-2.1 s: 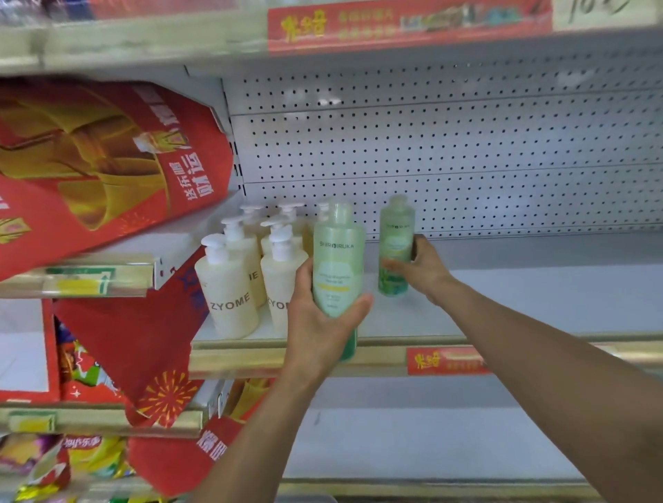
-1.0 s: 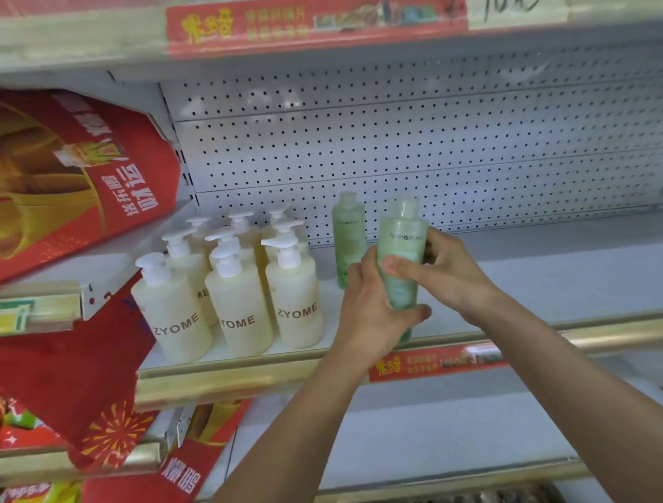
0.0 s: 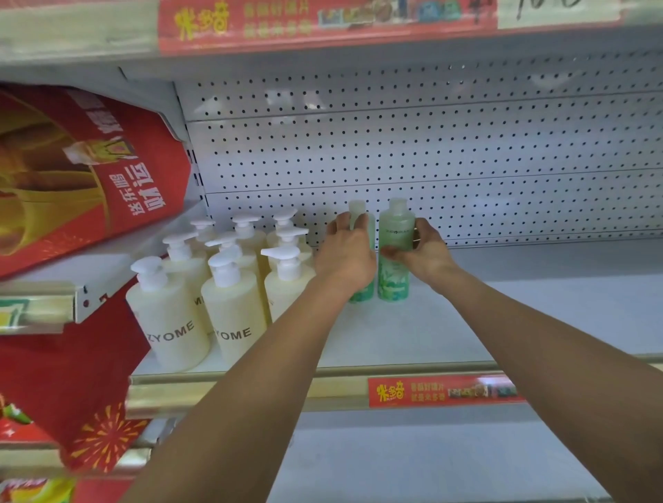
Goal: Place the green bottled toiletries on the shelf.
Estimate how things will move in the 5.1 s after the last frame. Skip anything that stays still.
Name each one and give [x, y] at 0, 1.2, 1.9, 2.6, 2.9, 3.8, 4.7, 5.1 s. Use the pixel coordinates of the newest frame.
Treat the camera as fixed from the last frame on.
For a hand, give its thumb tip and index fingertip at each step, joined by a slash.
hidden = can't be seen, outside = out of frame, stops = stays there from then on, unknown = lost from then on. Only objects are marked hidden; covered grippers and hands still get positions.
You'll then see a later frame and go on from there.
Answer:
green bottle: [360, 254] [355, 237] stops
green bottle: hidden outside outside outside outside [347, 463] [444, 259] [429, 250]
green bottle: hidden hidden outside outside outside [253, 501] [391, 317] [388, 307]
left hand: [368, 248]/[360, 213] [273, 450]/[275, 395] outside outside outside [303, 474]/[273, 409] [409, 307]/[374, 290] [405, 297]/[374, 279]
right hand: [382, 247]/[401, 229] [327, 429]/[339, 388] outside outside outside [335, 457]/[366, 403] [427, 277]/[447, 249] [415, 269]/[436, 242]

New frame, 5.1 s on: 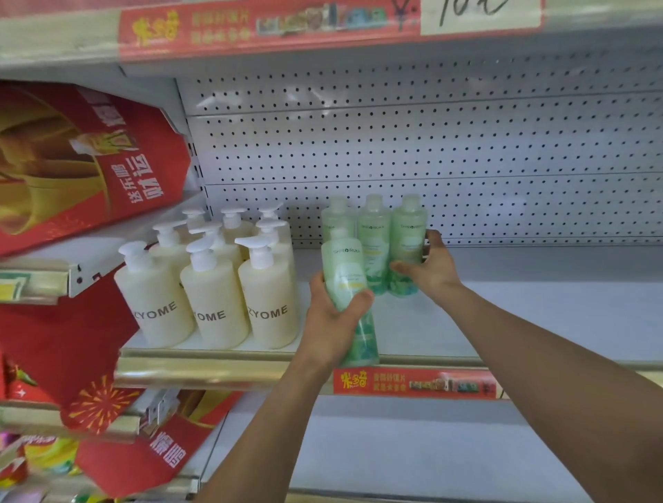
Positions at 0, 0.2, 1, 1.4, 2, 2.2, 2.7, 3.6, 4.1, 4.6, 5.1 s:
green bottle: [349, 298] [352, 296] [358, 274] [347, 276] [336, 261] [335, 260] [335, 248] stops
left hand: [369, 290]/[343, 272] [371, 289]/[344, 269] [384, 290]/[334, 226] [336, 279]/[327, 230] [319, 240]/[326, 198] [317, 251]/[319, 207] [214, 430]/[221, 385] outside outside outside outside
right hand: [392, 264]/[415, 239] [392, 264]/[415, 239] [341, 263]/[356, 240] [327, 272]/[351, 244] [312, 254]/[346, 240] [316, 258]/[352, 238] [254, 409]/[267, 386] outside outside outside outside

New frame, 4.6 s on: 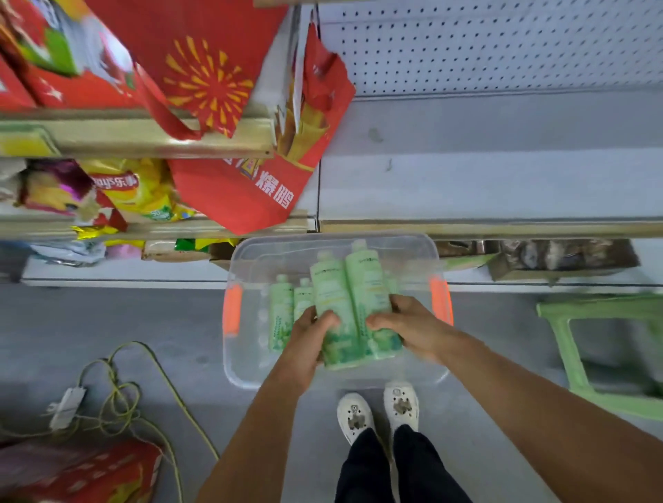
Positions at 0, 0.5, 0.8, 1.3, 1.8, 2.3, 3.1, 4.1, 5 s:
green bottle: [371, 301] [540, 237] hidden hidden outside hidden hidden hidden hidden
green bottle: [335, 310] [454, 246] hidden hidden hidden hidden hidden outside outside
left hand: [342, 321]/[343, 314] [476, 255]/[437, 209] outside unknown
right hand: [361, 328]/[361, 314] [477, 287]/[494, 224] outside unknown

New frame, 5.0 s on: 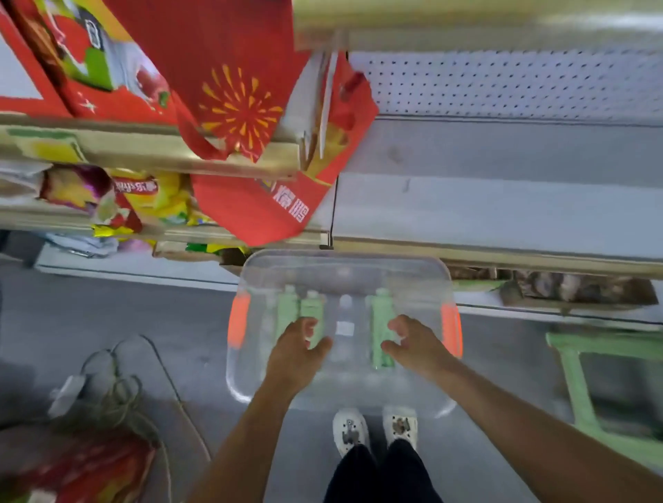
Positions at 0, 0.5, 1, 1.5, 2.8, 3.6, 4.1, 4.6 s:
green bottle: [382, 329] [383, 329] [380, 331] [400, 325] hidden hidden hidden hidden
green bottle: [312, 316] [312, 325] [329, 334] [339, 337] hidden hidden hidden hidden
left hand: [330, 340]/[316, 323] [323, 335]/[301, 319] [345, 332]/[320, 320] [355, 326]/[344, 316] unknown
right hand: [383, 344]/[388, 326] [368, 330]/[397, 321] [366, 336]/[382, 328] [391, 329]/[394, 314] unknown

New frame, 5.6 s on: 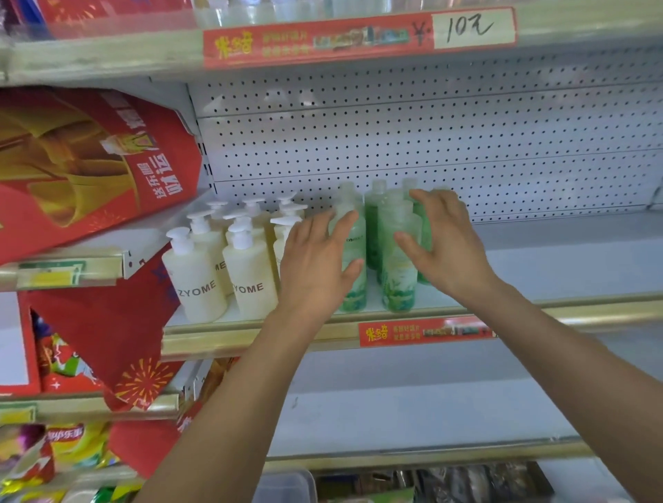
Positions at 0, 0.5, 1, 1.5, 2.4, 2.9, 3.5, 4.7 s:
green bottle: hidden hidden hidden outside outside [238, 502] [379, 360] [445, 250]
left hand: [358, 257]/[350, 209] [258, 405]/[258, 373] outside outside outside outside [301, 354]/[301, 335] [409, 263]/[410, 211]
right hand: [399, 232]/[414, 193] [298, 389]/[305, 362] outside/[269, 491] outside/[319, 475] outside/[315, 483] [206, 482]/[219, 493] [351, 353]/[367, 340] [438, 252]/[451, 236]

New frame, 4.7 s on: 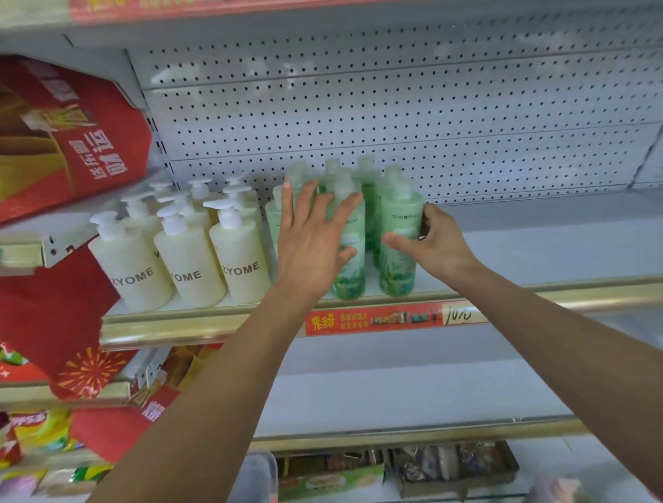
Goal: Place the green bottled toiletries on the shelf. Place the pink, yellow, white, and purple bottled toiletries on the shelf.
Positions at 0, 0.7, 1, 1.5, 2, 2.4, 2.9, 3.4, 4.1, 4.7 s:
pink pump bottle: hidden [560, 500] [560, 500] [560, 500] [569, 499] [565, 500] [569, 492] [618, 463] [659, 379] [501, 307]
pink pump bottle: hidden outside outside outside outside outside outside outside outside [539, 221]
left hand: [353, 249]/[352, 192] [424, 388]/[411, 331] [543, 491]/[533, 428] outside [588, 502]/[564, 472] outside/[563, 480] outside/[567, 471] [629, 458]/[611, 415] [646, 312]/[632, 275] [489, 230]/[484, 207]
right hand: [383, 237]/[401, 219] [508, 374]/[521, 337] outside/[662, 491] outside outside outside outside outside outside [543, 175]/[541, 162]

